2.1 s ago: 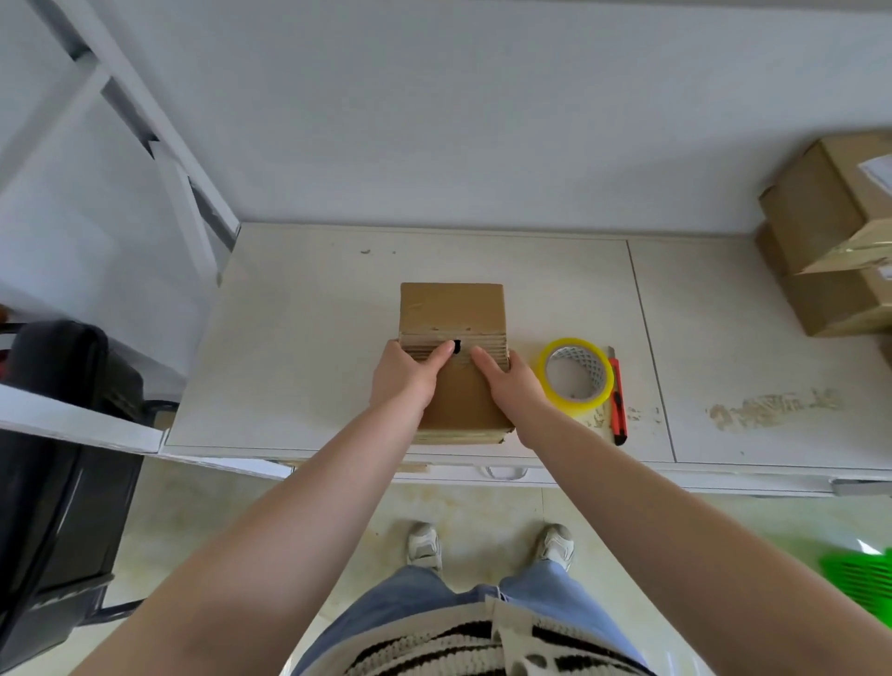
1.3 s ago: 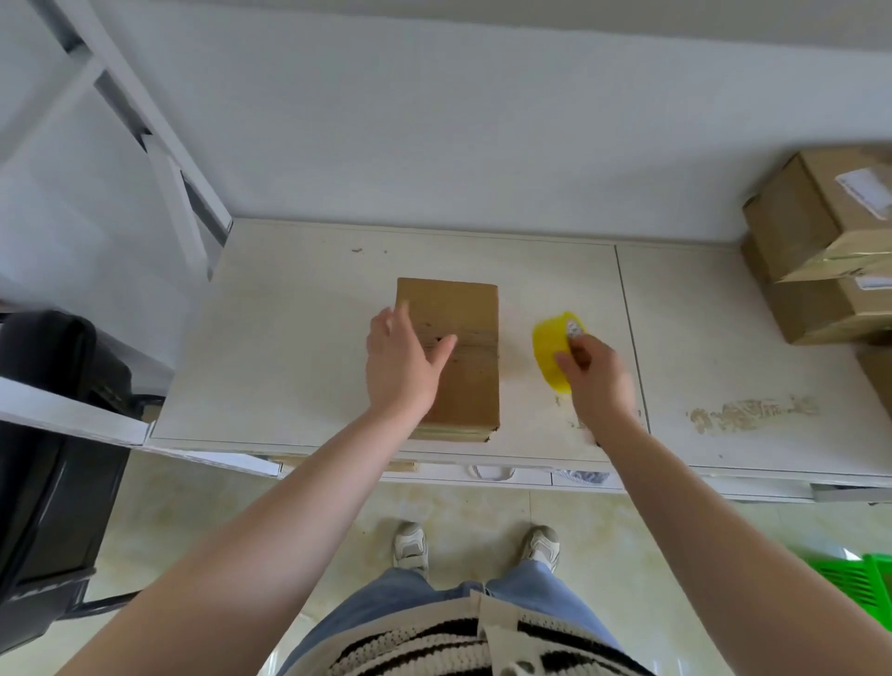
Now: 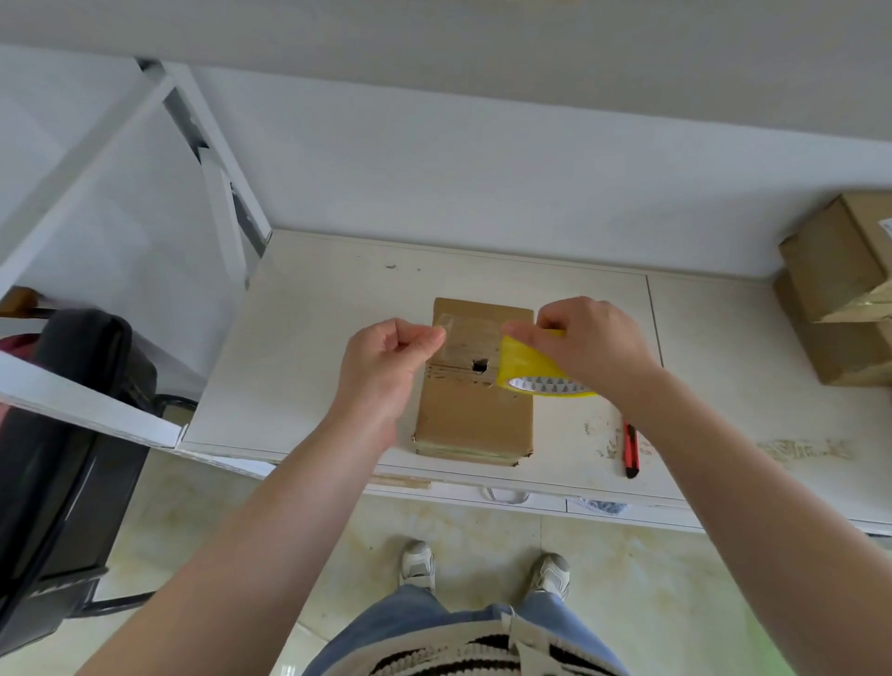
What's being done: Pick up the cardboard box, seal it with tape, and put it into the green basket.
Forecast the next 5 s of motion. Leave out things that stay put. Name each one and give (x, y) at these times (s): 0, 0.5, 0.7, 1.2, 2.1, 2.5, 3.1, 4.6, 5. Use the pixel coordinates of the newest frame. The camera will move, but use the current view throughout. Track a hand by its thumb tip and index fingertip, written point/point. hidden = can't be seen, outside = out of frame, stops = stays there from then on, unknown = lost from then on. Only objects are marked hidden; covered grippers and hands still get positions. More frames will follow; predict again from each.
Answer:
yellow tape roll: (548, 364) (536, 359) (535, 359) (531, 359) (574, 371) (584, 390) (575, 399) (584, 397) (589, 395)
left hand: (439, 329)/(430, 341) (416, 348)/(416, 358) (421, 355)/(421, 365) (419, 354)/(417, 358) (438, 344)/(425, 380) (436, 343)/(424, 386) (495, 349)/(472, 296) (536, 358)/(511, 306) (536, 359)/(512, 306)
right hand: (508, 322)/(556, 350) (493, 330)/(536, 343) (490, 332)/(533, 344) (484, 336)/(525, 342) (513, 339)/(560, 349) (520, 362)/(574, 378) (518, 367)/(566, 387) (557, 369)/(577, 385) (554, 367)/(587, 387)

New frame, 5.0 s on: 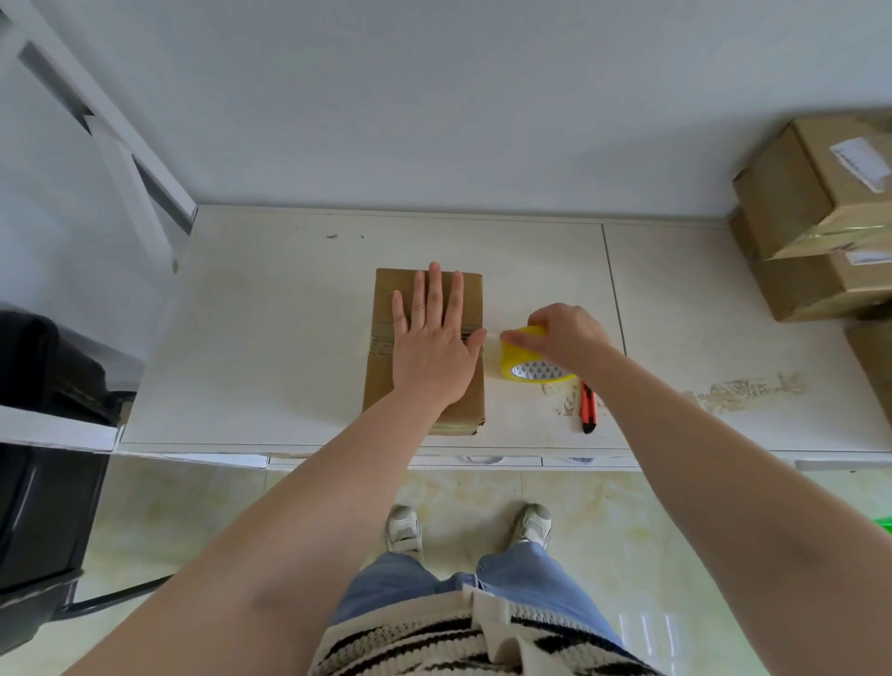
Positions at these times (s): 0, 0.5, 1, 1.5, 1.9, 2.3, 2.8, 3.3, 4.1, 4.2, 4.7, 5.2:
yellow tape roll: (538, 355) (535, 356) (535, 356) (535, 356) (535, 356) (535, 356) (535, 356) (537, 361) (547, 370) (541, 360) (539, 364) (539, 374)
red utility knife: (587, 393) (587, 393) (589, 386) (528, 311) (544, 373) (539, 338) (599, 390) stops
left hand: (481, 323)/(451, 269) (490, 325)/(451, 265) (540, 330)/(505, 278) (484, 331)/(436, 277) (481, 331)/(434, 276) (482, 331)/(434, 276) (483, 333)/(435, 276) (482, 334)/(434, 277) (525, 325)/(517, 329) (527, 322)/(517, 326) (527, 320)/(520, 331) (533, 314)/(521, 297)
right hand: (502, 330)/(538, 347) (522, 307)/(543, 327) (587, 376)/(600, 379) (525, 290)/(524, 315) (520, 351)/(524, 342) (531, 312)/(532, 340) (566, 312)/(564, 294) (507, 340)/(505, 339) (540, 320)/(540, 322) (537, 324)/(540, 305) (537, 330)/(531, 326) (531, 314)/(530, 321)

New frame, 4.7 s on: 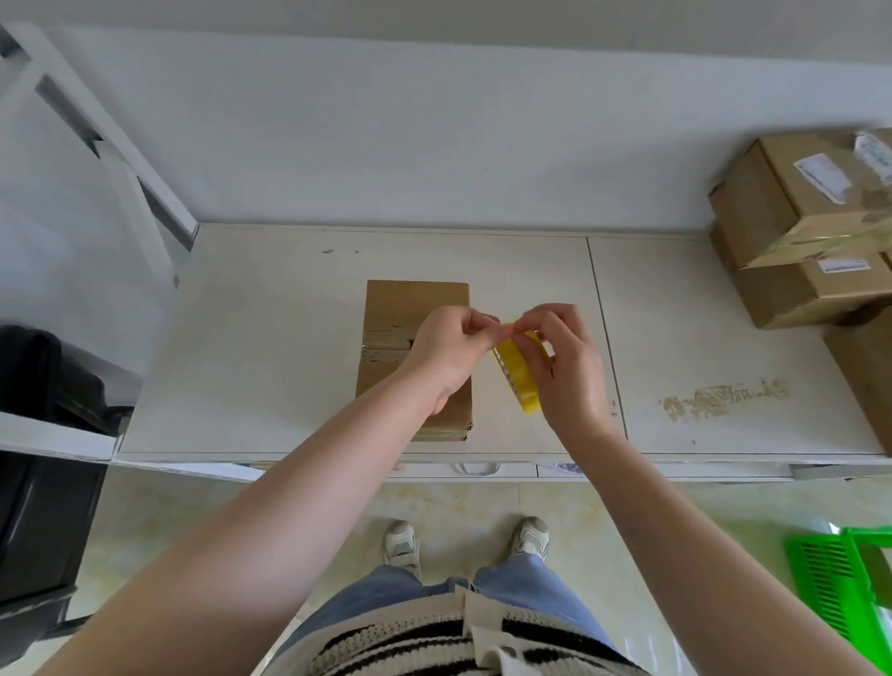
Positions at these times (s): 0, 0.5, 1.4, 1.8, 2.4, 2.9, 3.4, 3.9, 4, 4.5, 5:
yellow tape roll: (523, 368) (522, 377) (525, 358) (537, 362) (544, 372) stops
left hand: (510, 325)/(504, 336) (515, 319)/(504, 304) (496, 307)/(494, 321) (455, 303)/(434, 283) (402, 332)/(381, 346) (378, 334)/(342, 318) (438, 321)/(415, 272) (400, 324)/(357, 286) (377, 321)/(342, 318) (413, 322)/(342, 298) (444, 325)/(376, 306)
right hand: (520, 335)/(514, 331) (514, 320)/(513, 326) (546, 303)/(536, 298) (557, 334)/(547, 340) (456, 337)/(455, 352) (455, 334)/(447, 359) (457, 336)/(452, 359) (459, 335)/(449, 360) (464, 333)/(450, 357) (438, 320)/(439, 326) (459, 319)/(441, 331)

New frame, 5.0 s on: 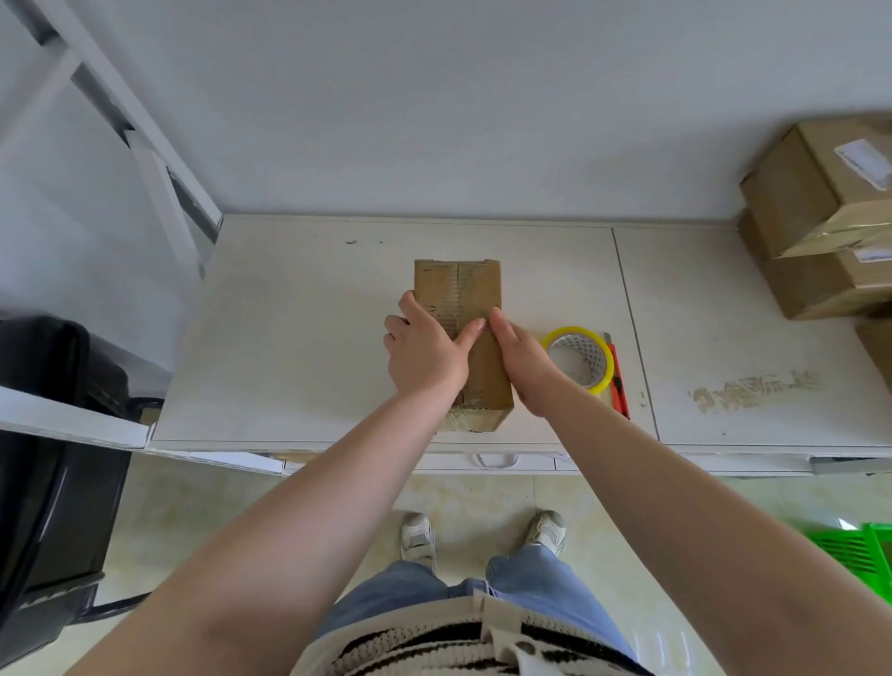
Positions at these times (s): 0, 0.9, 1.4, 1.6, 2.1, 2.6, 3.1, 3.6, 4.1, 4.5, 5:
small brown cardboard box: (460, 344) (459, 345) (459, 345) (459, 345) (459, 345) (459, 345) (461, 342) (458, 342) (436, 339) (465, 342) (447, 345)
yellow tape roll: (576, 362) (567, 311) (531, 286) (517, 284) (568, 306) (572, 318) (557, 333) (541, 338) (523, 331) (514, 311) (559, 319)
left hand: (478, 314)/(408, 295) (505, 284)/(469, 235) (471, 252)/(469, 274) (461, 260)/(459, 282) (456, 266)/(452, 266) (470, 285)/(458, 284) (466, 308)/(451, 300) (481, 303)/(437, 298) (483, 309)/(414, 296) (457, 307)/(430, 323) (429, 318)/(407, 332)
right hand: (491, 308)/(471, 320) (567, 325)/(569, 331) (545, 312)/(542, 310) (532, 308)/(529, 306) (554, 276)/(575, 300) (538, 290)/(569, 307) (514, 314)/(545, 325) (494, 317)/(536, 331) (520, 305)/(522, 324) (470, 282)/(500, 293) (500, 293)/(550, 299)

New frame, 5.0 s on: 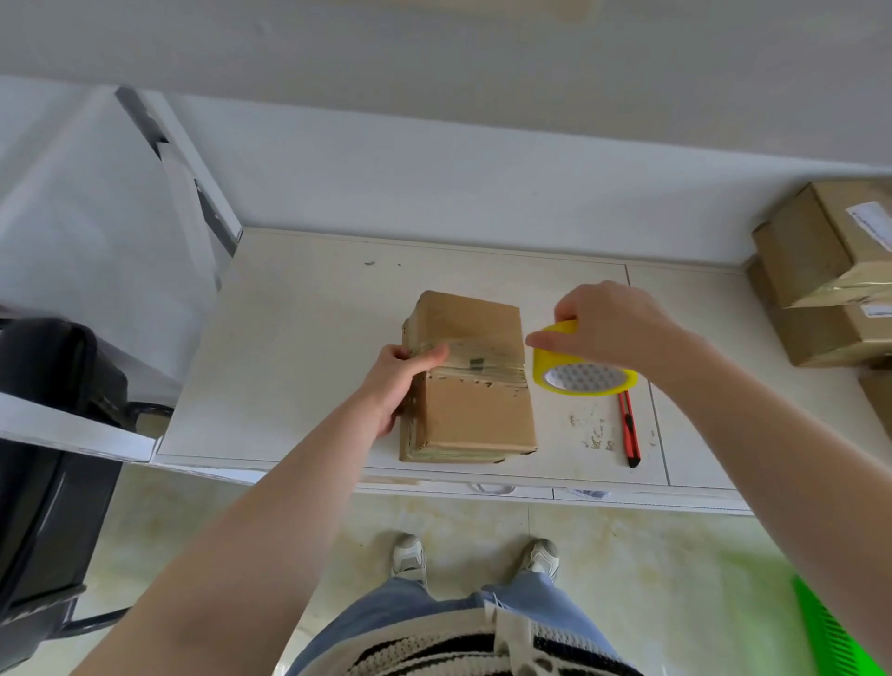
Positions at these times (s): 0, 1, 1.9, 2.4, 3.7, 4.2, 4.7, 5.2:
small brown cardboard box: (467, 376) (472, 381) (431, 380) (476, 386) (460, 394) (472, 390) (459, 392) (442, 387)
yellow tape roll: (584, 360) (557, 370) (566, 368) (565, 349) (549, 382) (557, 364) (531, 364) (572, 371)
left hand: (452, 348)/(426, 359) (461, 349)/(406, 320) (488, 350)/(408, 292) (479, 342)/(400, 309) (472, 351)/(413, 330) (477, 352)/(467, 354) (476, 342)/(392, 321) (424, 355)/(376, 328)
right hand: (527, 331)/(576, 340) (509, 350)/(539, 350) (522, 337)/(557, 354) (508, 316)/(564, 329) (498, 359)/(540, 371) (495, 346)/(553, 345) (478, 329)/(519, 351) (510, 350)/(565, 359)

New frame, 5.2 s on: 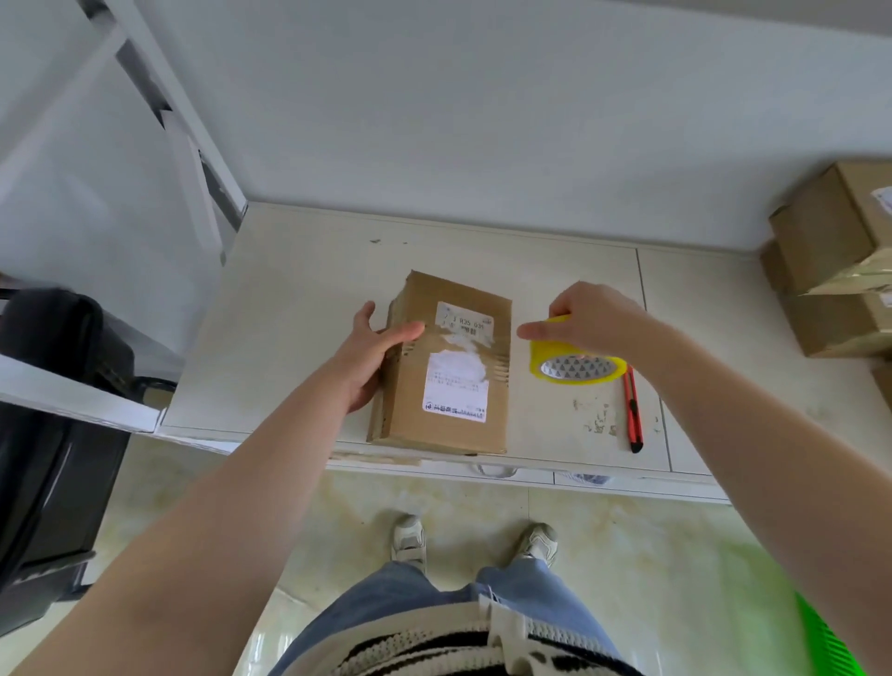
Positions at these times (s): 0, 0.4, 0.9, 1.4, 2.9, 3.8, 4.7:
small brown cardboard box: (445, 365) (445, 376) (446, 377) (471, 367) (445, 370) (475, 369) (453, 375)
yellow tape roll: (577, 353) (548, 372) (549, 368) (541, 321) (550, 365) (548, 341) (554, 367)
left hand: (426, 332)/(380, 306) (413, 341)/(408, 320) (457, 338)/(437, 330) (473, 301)/(416, 285) (438, 328)/(428, 317) (475, 307)/(409, 308) (420, 330)/(384, 320)
right hand: (515, 329)/(570, 340) (494, 344)/(541, 359) (498, 338)/(531, 359) (487, 293)/(517, 321) (503, 340)/(539, 351) (497, 316)/(542, 321) (503, 337)/(539, 352)

